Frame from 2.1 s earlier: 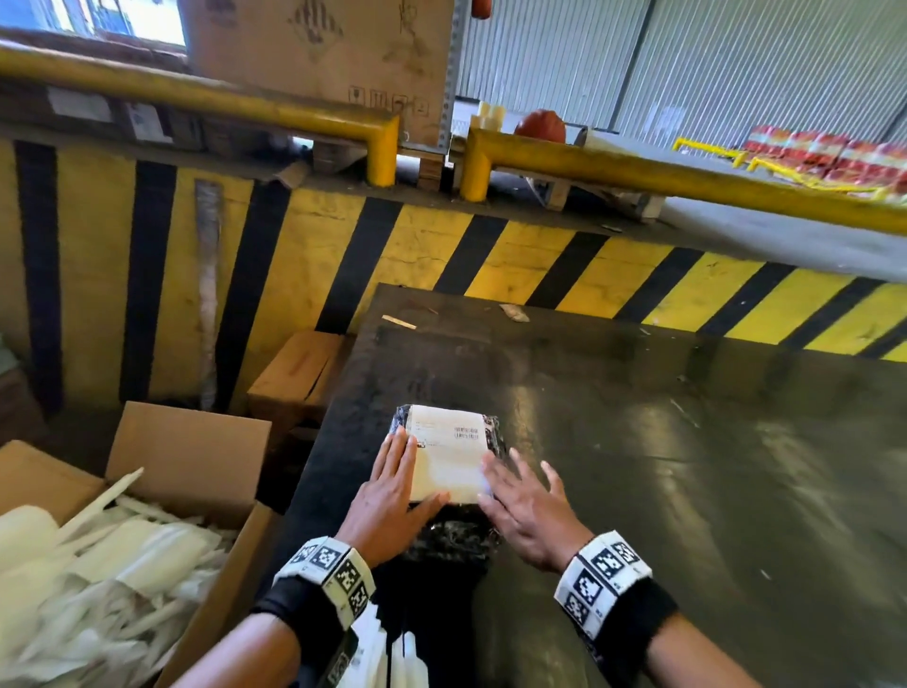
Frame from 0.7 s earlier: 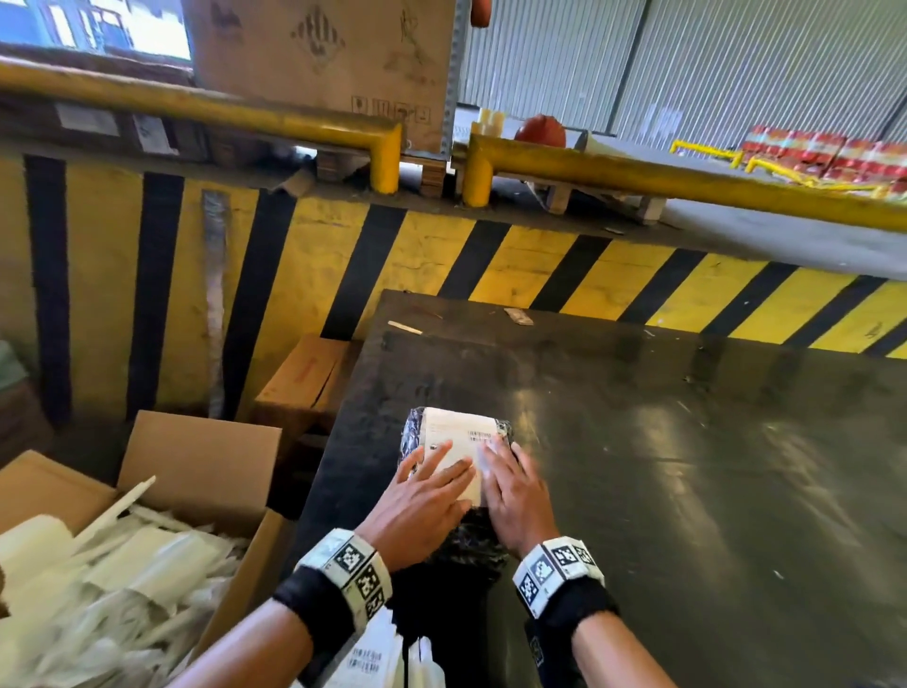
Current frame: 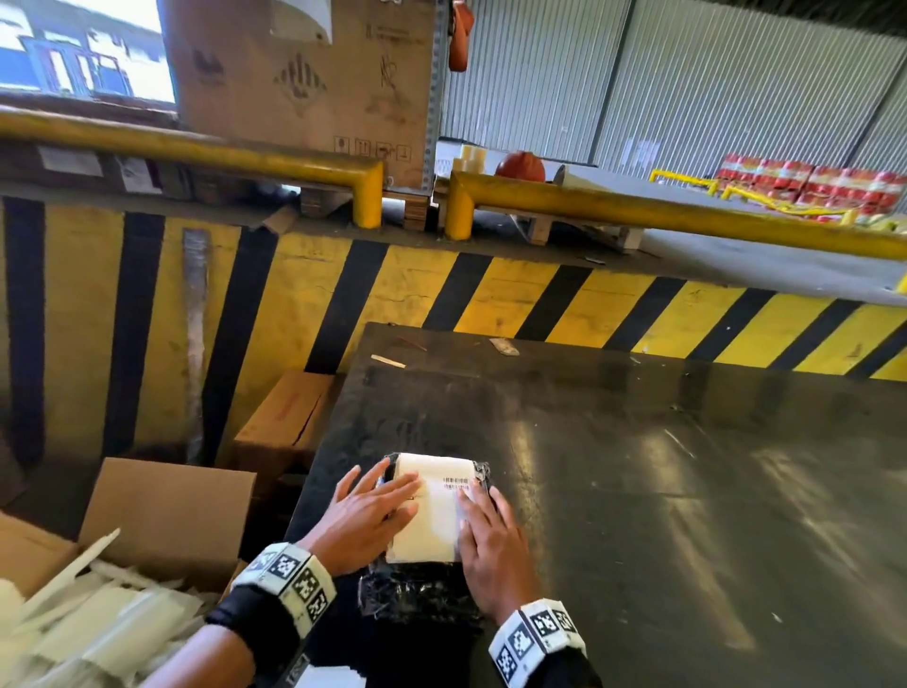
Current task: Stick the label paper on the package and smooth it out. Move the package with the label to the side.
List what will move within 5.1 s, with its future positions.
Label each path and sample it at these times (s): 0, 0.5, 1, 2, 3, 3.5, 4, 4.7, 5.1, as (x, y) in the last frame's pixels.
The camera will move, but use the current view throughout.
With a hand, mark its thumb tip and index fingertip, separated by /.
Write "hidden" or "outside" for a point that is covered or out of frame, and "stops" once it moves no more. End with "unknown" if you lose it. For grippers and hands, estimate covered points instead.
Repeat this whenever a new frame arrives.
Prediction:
black plastic-wrapped package: (431, 514) (431, 514) (461, 529) outside outside outside stops
white shipping label: hidden hidden hidden outside outside outside outside (263, 680) (258, 677)
left hand: (413, 510)/(425, 475) (427, 487)/(420, 451) (437, 564)/(409, 496) outside outside outside outside outside outside/(200, 687)
right hand: (469, 522)/(455, 486) (462, 519)/(455, 488) (490, 545)/(519, 507) outside outside outside outside outside outside

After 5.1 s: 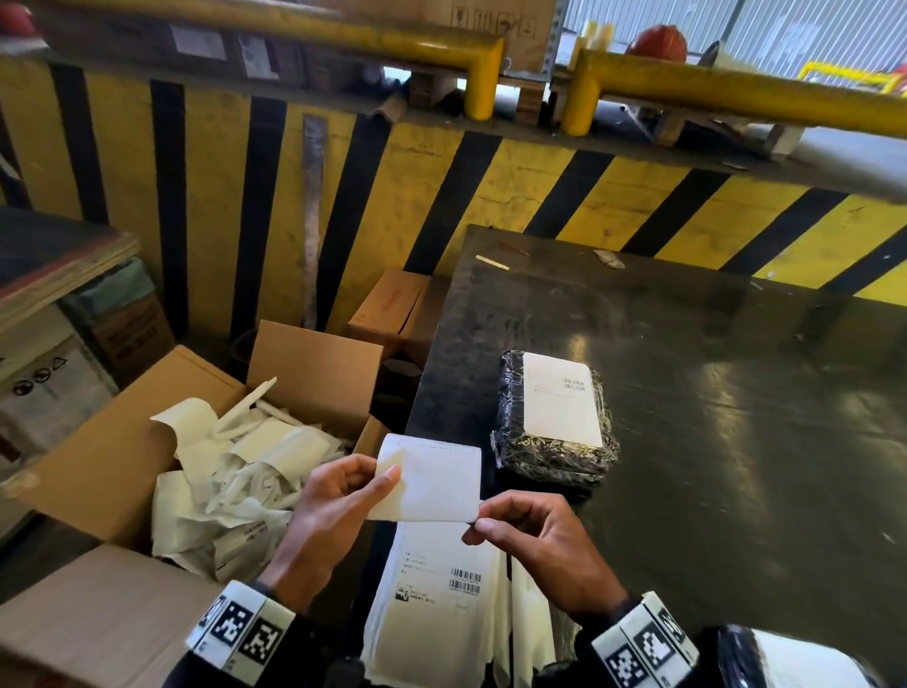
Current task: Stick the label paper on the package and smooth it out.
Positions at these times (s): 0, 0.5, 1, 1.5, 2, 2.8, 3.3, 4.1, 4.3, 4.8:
white shipping label: (428, 479) (450, 510) (475, 499) (387, 456) (428, 469) (519, 465) (554, 409) (556, 400) stops
white label backing paper: hidden (503, 485) (539, 453) (614, 473) (539, 623) (538, 607) (538, 607) hidden hidden hidden
left hand: (402, 468)/(399, 471) (421, 492)/(413, 460) (424, 470)/(428, 487) (334, 435)/(343, 444) (396, 454)/(405, 458) (474, 458)/(472, 448) (521, 396)/(520, 409) (531, 382)/(527, 399) (531, 386)/(525, 399) (538, 385)/(506, 399)
right hand: (480, 524)/(472, 526) (475, 509)/(469, 520) (533, 533)/(526, 528) (680, 500)/(675, 499) (512, 610)/(521, 616) (548, 488)/(542, 477) (587, 400)/(581, 423) (582, 391)/(585, 414) (582, 392)/(587, 408) (578, 387)/(592, 397)

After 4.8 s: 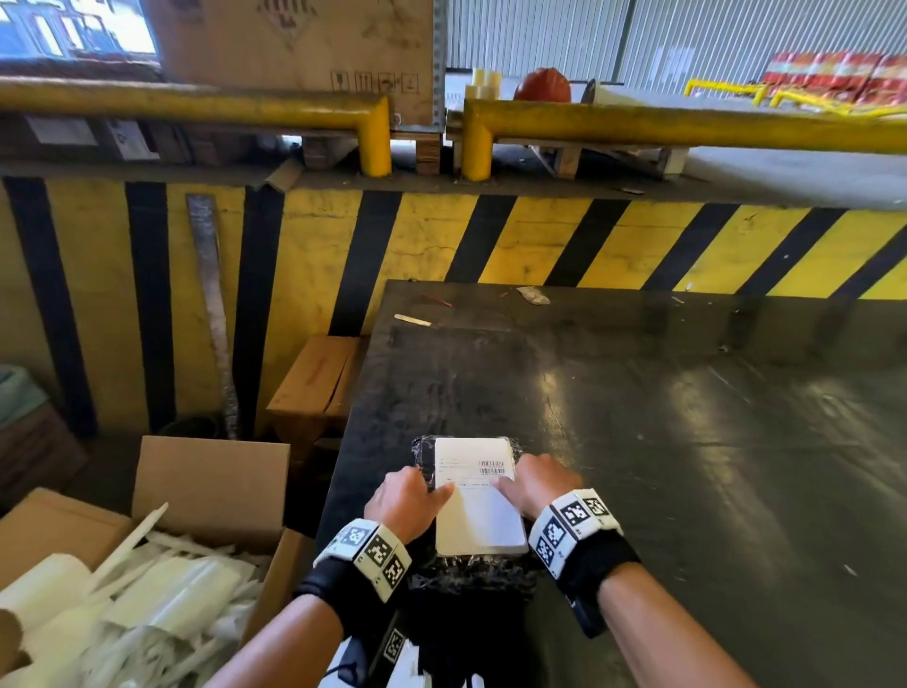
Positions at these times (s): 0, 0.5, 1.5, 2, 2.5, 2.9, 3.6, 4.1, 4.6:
left hand: (452, 481)/(419, 503) (467, 541)/(449, 477) (472, 533)/(449, 482) (453, 537)/(425, 481) (453, 537)/(423, 486) (451, 537)/(423, 483) (446, 543)/(428, 488) (475, 604)/(486, 553) (494, 522)/(500, 486)
right hand: (497, 475)/(517, 479) (496, 553)/(504, 534) (459, 484)/(464, 454) (465, 547)/(452, 496) (414, 471)/(428, 440) (508, 534)/(500, 480) (443, 621)/(467, 590) (510, 520)/(498, 487) (500, 522)/(496, 480)

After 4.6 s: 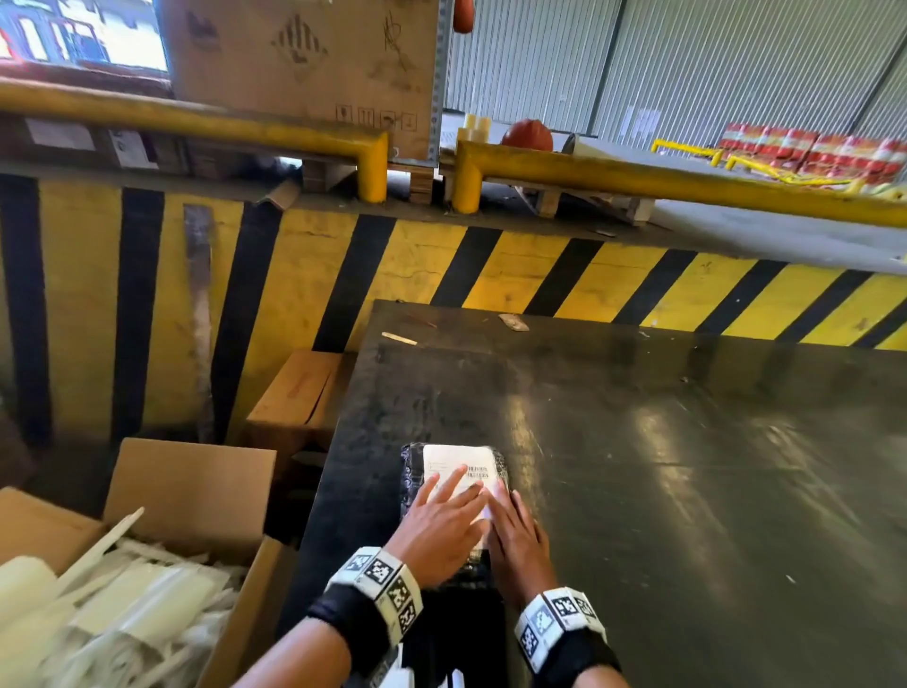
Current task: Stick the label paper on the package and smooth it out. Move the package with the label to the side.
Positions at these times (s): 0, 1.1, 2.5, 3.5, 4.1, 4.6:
black plastic-wrapped package: (453, 502) (453, 502) (562, 579) outside outside outside
white shipping label: (459, 485) (459, 485) (573, 564) outside outside outside
left hand: (481, 518)/(486, 488) (447, 471)/(451, 450) (450, 574)/(444, 526) outside outside outside
right hand: (486, 519)/(481, 484) (497, 519)/(484, 483) (625, 597)/(628, 561) outside outside outside

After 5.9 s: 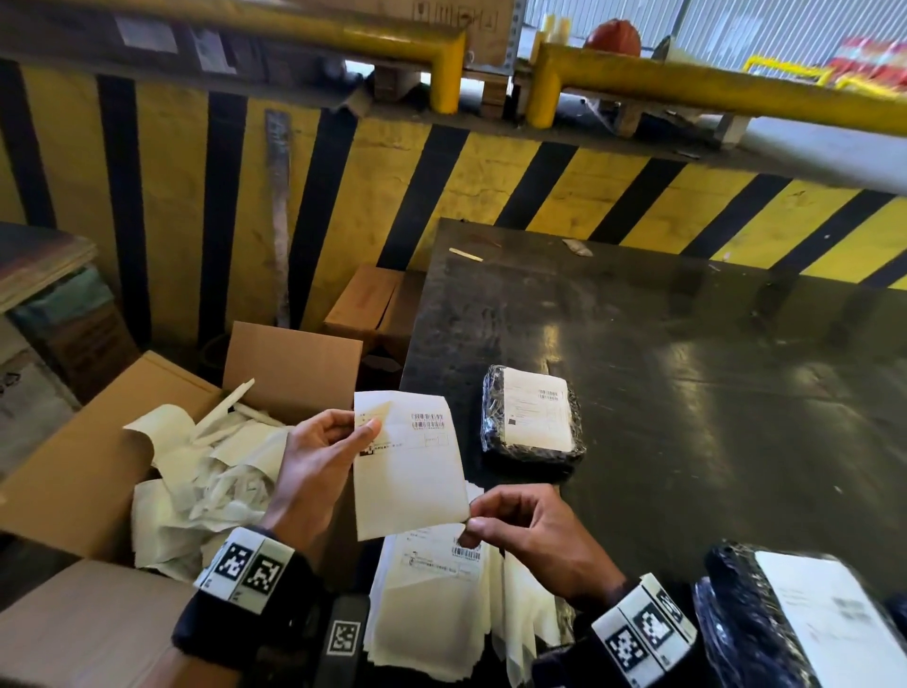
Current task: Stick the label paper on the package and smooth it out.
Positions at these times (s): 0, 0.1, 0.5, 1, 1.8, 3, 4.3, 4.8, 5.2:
white shipping label: (410, 462) (406, 466) (417, 477) (467, 485) (400, 442) (517, 456) (536, 404) stops
white label backing paper: hidden hidden hidden (522, 455) (593, 474) (523, 565) stops
left hand: (377, 420)/(373, 417) (376, 422)/(373, 419) (393, 450)/(365, 420) (436, 454)/(440, 469) (363, 421)/(366, 432) (523, 491)/(521, 476) (511, 391)/(507, 405) (507, 398)/(501, 404) (527, 415)/(504, 384)
right hand: (472, 522)/(466, 525) (469, 523)/(464, 528) (462, 504)/(458, 514) (477, 488)/(472, 499) (613, 508)/(607, 517) (534, 459)/(540, 472) (558, 399)/(563, 419) (555, 404)/(564, 413) (568, 417)/(573, 413)

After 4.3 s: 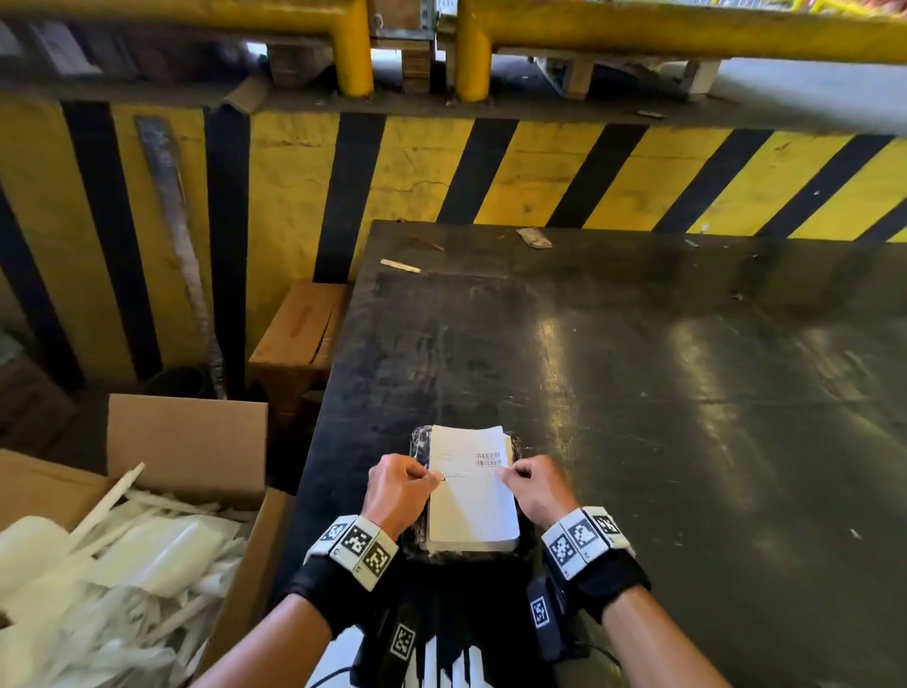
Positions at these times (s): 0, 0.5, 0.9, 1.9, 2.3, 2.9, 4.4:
left hand: (436, 470)/(432, 490) (433, 478)/(419, 497) (454, 507)/(427, 461) (462, 540)/(428, 459) (464, 546)/(431, 460) (449, 534)/(414, 457) (444, 531)/(410, 456)
right hand: (499, 468)/(507, 495) (496, 476)/(506, 492) (506, 508)/(516, 495) (464, 475)/(486, 439) (462, 452)/(481, 428) (436, 456)/(455, 425) (452, 584)/(488, 521)

